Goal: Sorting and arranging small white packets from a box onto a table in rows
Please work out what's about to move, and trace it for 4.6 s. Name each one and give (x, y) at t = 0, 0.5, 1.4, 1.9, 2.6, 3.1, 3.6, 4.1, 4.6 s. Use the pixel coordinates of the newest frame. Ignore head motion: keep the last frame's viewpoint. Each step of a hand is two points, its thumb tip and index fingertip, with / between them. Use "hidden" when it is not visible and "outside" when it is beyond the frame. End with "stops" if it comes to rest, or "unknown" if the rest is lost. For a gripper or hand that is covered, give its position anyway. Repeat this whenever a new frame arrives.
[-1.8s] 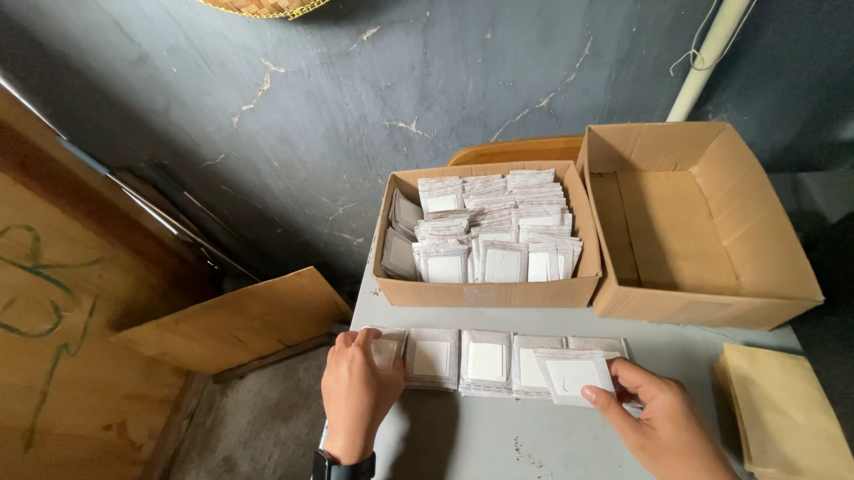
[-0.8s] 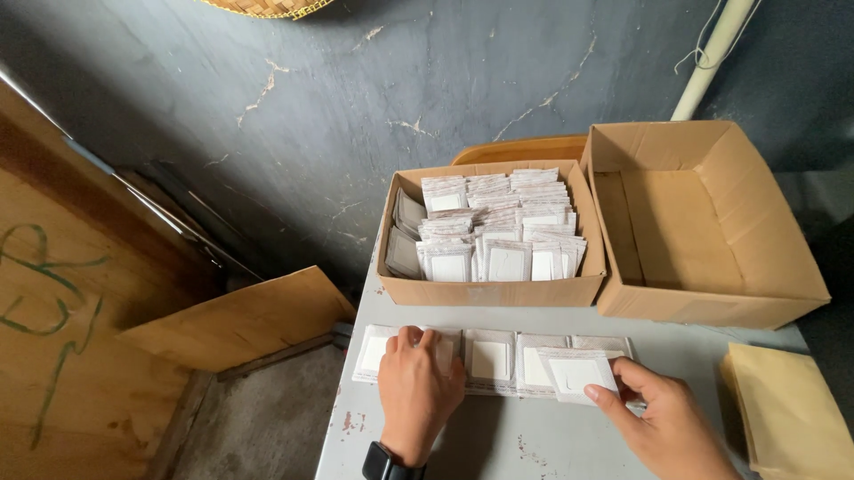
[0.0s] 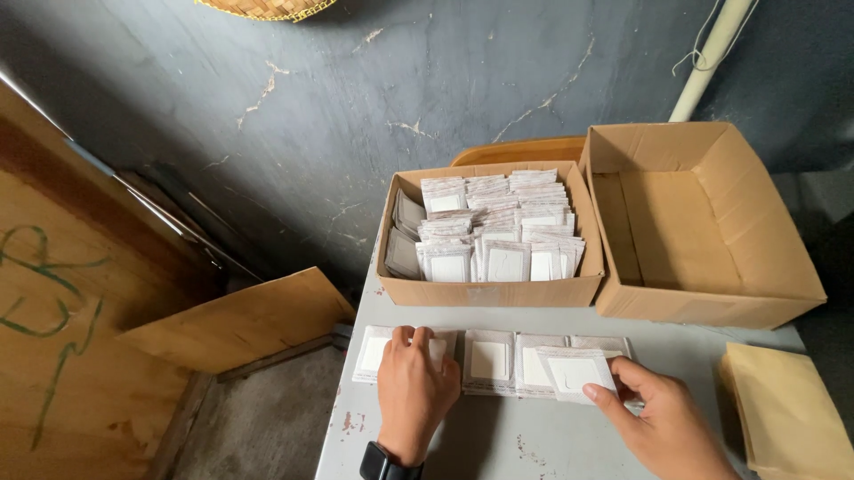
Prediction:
small stack of white packets: (578, 376) (578, 376) (578, 376) (576, 380) (560, 385) (557, 396) (539, 419) (545, 407) (378, 331)
left hand: (444, 360)/(432, 345) (445, 361)/(429, 353) (499, 410)/(516, 351) (513, 407)/(514, 343) (554, 405)/(547, 402) (559, 439)/(541, 401) (533, 390)/(531, 410) (555, 425)/(543, 412) (365, 323)/(368, 327)
right hand: (592, 392)/(585, 378) (592, 391)/(588, 379) (592, 391)/(591, 382) (593, 392)/(590, 389) (571, 412)/(567, 411) (569, 428)/(567, 433) (543, 451)/(596, 460) (563, 425)/(585, 459) (579, 402)/(565, 406)

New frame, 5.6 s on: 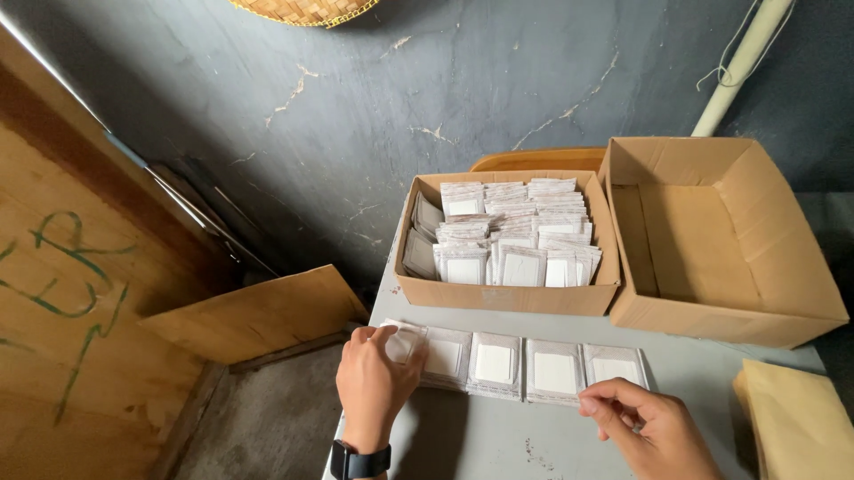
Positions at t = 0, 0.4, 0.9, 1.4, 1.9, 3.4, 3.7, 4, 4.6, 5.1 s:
small stack of white packets: hidden hidden hidden hidden (472, 264) (576, 367) (579, 374) (585, 368) (582, 377) (578, 373)
left hand: (423, 344)/(396, 330) (414, 350)/(391, 339) (422, 342)/(389, 332) (421, 299)/(441, 277) (453, 270)/(462, 268) (574, 403)/(559, 407) (559, 396)/(547, 399) (556, 388)/(553, 389) (569, 405)/(568, 410) (558, 387)/(548, 397)
right hand: (590, 405)/(582, 409) (590, 406)/(585, 409) (591, 405)/(584, 411) (619, 405)/(581, 375) (591, 403)/(578, 392) (608, 393)/(603, 421) (604, 398)/(592, 412) (602, 396)/(598, 416) (585, 415)/(576, 406) (604, 398)/(585, 395)

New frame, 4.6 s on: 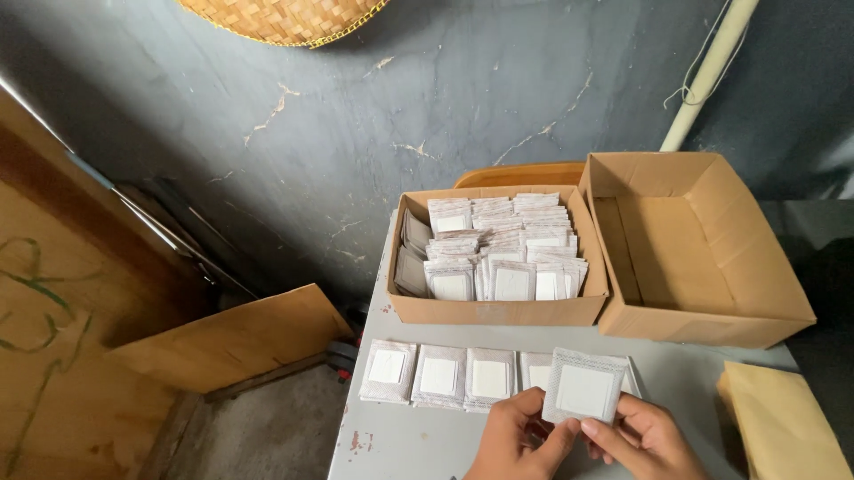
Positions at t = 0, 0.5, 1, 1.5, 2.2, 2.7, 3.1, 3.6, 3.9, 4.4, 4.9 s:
small stack of white packets: (584, 388) (582, 384) (584, 401) (580, 421) (575, 448) (395, 355) (393, 368) stops
left hand: (578, 418)/(576, 423) (564, 400)/(555, 410) (570, 401)/(553, 418) (574, 410)/(559, 426) (587, 441)/(577, 428) (383, 376)/(391, 367) (371, 391)/(377, 388) (364, 396)/(385, 386) (371, 394)/(381, 388) (383, 412)/(386, 394) (419, 406)/(408, 375)
right hand: (587, 425)/(578, 416) (606, 407)/(586, 405) (602, 408)/(582, 406) (602, 409)/(588, 416) (595, 418)/(592, 444) (596, 413)/(591, 422) (590, 414)/(589, 425) stops

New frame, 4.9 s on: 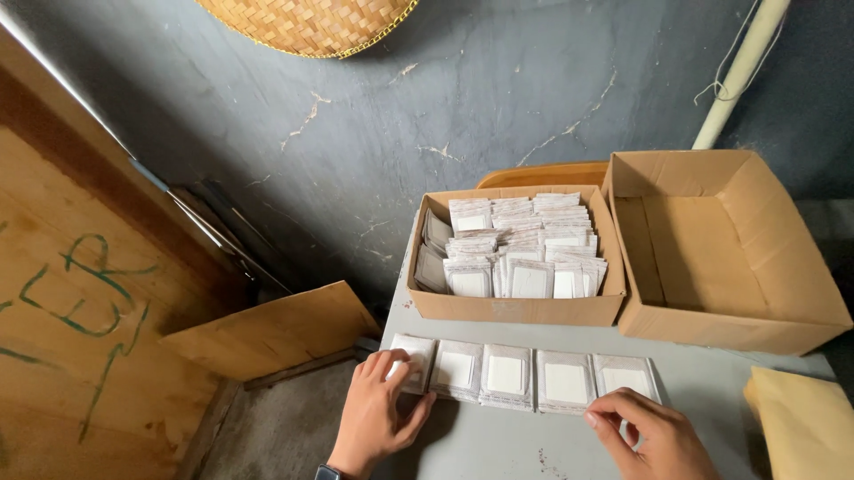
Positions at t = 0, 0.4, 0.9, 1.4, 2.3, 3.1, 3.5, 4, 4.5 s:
small stack of white packets: hidden hidden (475, 279) (478, 279) (576, 391) (580, 385) (583, 391) (580, 398) (571, 415)
left hand: (431, 396)/(422, 366) (434, 326)/(432, 328) (463, 285)/(464, 280) (473, 274)/(467, 276) (576, 414)/(558, 390) (572, 405)/(557, 404) (568, 399)/(557, 399) (560, 391)/(554, 395) (548, 380)/(542, 399)
right hand: (595, 416)/(592, 421) (594, 414)/(621, 440) (594, 412)/(597, 418) (596, 415)/(595, 420) (595, 409)/(597, 422) (592, 413)/(585, 408) (605, 398)/(592, 420) (589, 424)/(572, 410) (582, 430)/(583, 453)

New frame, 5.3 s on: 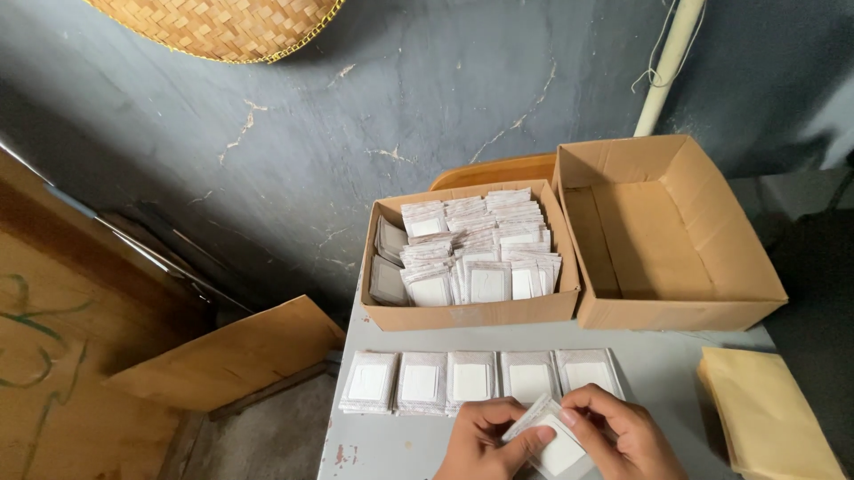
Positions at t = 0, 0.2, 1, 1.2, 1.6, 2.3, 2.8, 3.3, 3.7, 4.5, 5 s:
small stack of white packets: (554, 441) (533, 417) (532, 410) (531, 411) (536, 414) (529, 406) (538, 412) (549, 413) (557, 418) (557, 433) (547, 448)
left hand: (554, 427)/(550, 434) (525, 399)/(520, 416) (514, 393)/(513, 405) (513, 394)/(510, 409) (520, 399)/(517, 412) (546, 425)/(536, 416) (540, 426)/(520, 421) (550, 430)/(537, 437) (547, 425)/(532, 459) (535, 420)/(516, 447) (541, 449)/(550, 434)
right hand: (567, 414)/(565, 422) (565, 416)/(558, 417) (562, 418)/(548, 415) (558, 424)/(548, 433) (554, 436)/(536, 449) (554, 431)/(564, 462) (562, 427)/(570, 436) (551, 439)/(560, 471) (555, 462)/(565, 474) (551, 461)/(558, 473) (542, 477)/(519, 435)

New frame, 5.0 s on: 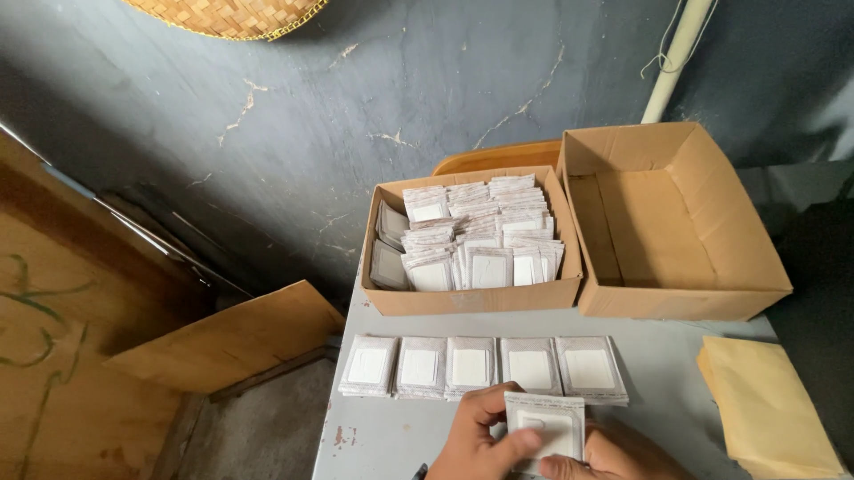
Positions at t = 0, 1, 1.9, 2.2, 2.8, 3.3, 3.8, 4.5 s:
small stack of white packets: (546, 432) (533, 447) (517, 424) (515, 426) (536, 431) (509, 412) (522, 423) (525, 429)
left hand: (540, 433)/(549, 418) (538, 443)/(535, 434) (542, 416)/(517, 435) (516, 389)/(520, 412) (540, 407)/(542, 410) (507, 381)/(511, 390) (530, 396)/(532, 403) (538, 402)/(536, 405)
right hand: (540, 460)/(517, 420) (542, 470)/(540, 441) (535, 447)/(549, 463) (542, 432)/(565, 460) (548, 419)/(548, 411) (551, 419)/(554, 428) (547, 422)/(559, 430) (547, 416)/(554, 426)

